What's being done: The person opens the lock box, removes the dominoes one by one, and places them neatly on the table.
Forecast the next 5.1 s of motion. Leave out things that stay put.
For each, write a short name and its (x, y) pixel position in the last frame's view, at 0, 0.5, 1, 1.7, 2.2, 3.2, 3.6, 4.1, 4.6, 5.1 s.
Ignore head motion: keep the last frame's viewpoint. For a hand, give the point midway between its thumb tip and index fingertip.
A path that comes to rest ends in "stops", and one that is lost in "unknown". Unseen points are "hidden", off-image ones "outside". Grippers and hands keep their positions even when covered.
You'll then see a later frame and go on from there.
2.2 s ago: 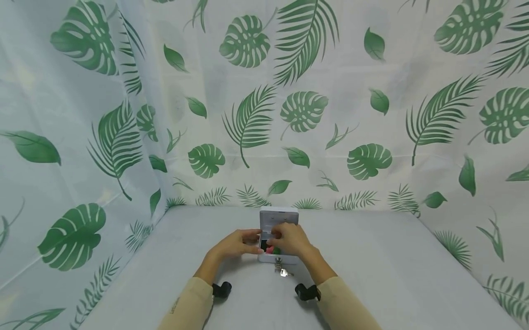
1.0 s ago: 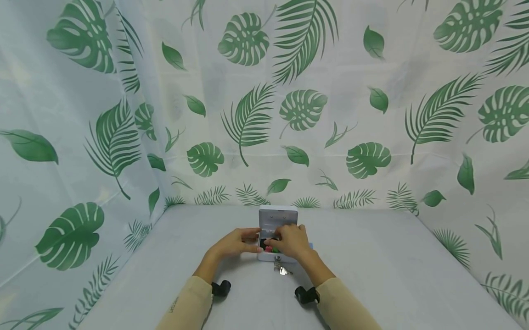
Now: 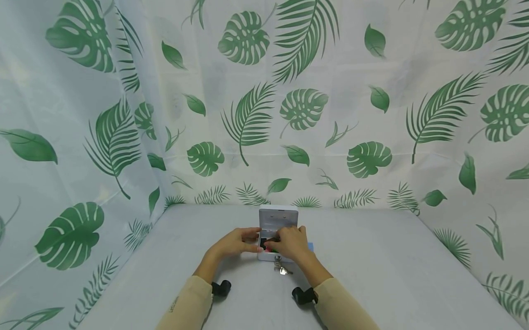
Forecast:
brown domino: (272, 240) (271, 240) (270, 240) (271, 241) (271, 243) (271, 242) (272, 241) (275, 240) (279, 238) (283, 237)
right hand: (280, 244) (281, 245) (280, 245) (281, 245) (279, 248) (279, 247) (280, 245) (281, 243) (286, 243) (290, 241)

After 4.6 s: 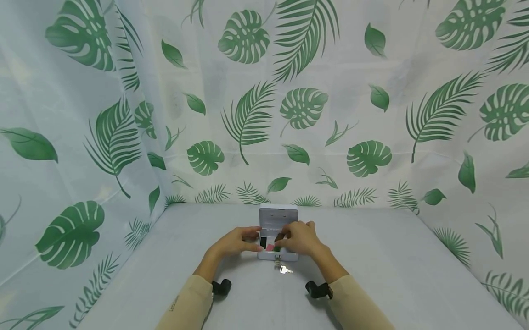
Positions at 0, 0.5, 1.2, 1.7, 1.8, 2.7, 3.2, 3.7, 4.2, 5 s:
brown domino: (279, 237) (283, 235) (286, 235) (294, 234) (295, 234) (308, 234) (310, 235) (312, 235) (314, 238) (315, 241)
right hand: (286, 242) (290, 240) (294, 237) (301, 238) (302, 238) (315, 238) (317, 237) (319, 238) (320, 240) (323, 242)

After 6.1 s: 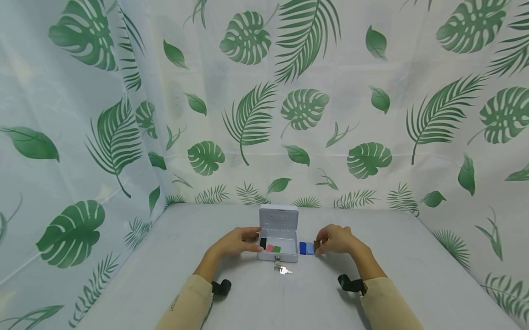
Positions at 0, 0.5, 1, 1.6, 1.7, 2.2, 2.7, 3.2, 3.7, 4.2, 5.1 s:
right hand: (324, 248) (325, 249) (325, 250) (325, 250) (325, 250) (325, 250) (322, 244) (315, 235) (310, 232) (305, 231) (296, 230)

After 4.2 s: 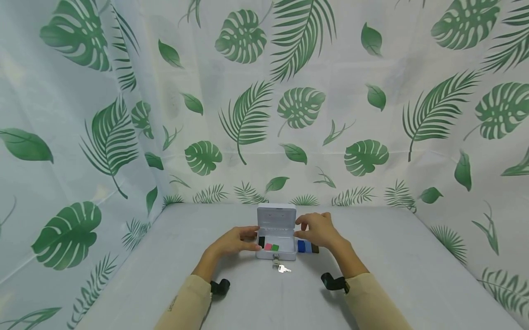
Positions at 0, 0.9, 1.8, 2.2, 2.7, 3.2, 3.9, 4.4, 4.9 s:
right hand: (303, 229) (293, 228) (286, 235) (284, 238) (282, 241) (279, 241) (281, 244) stops

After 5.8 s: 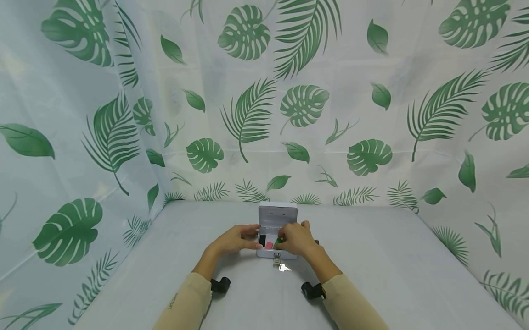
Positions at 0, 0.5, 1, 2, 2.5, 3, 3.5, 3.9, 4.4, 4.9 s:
green domino: (279, 241) (279, 241) (278, 242) (279, 241) (279, 240) (279, 237) (282, 235) (284, 234) (288, 233) (293, 233)
right hand: (285, 245) (285, 246) (286, 246) (287, 246) (287, 245) (286, 241) (289, 237) (291, 236) (295, 235) (300, 234)

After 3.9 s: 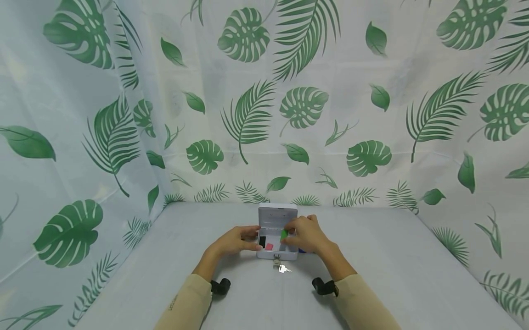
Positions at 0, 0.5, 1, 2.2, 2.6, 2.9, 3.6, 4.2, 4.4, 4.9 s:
green domino: (284, 235) (288, 234) (293, 234) (304, 235) (308, 235) (311, 235) (317, 237) (321, 240) stops
right hand: (291, 237) (295, 236) (300, 235) (311, 236) (315, 236) (317, 237) (323, 239) (326, 243) stops

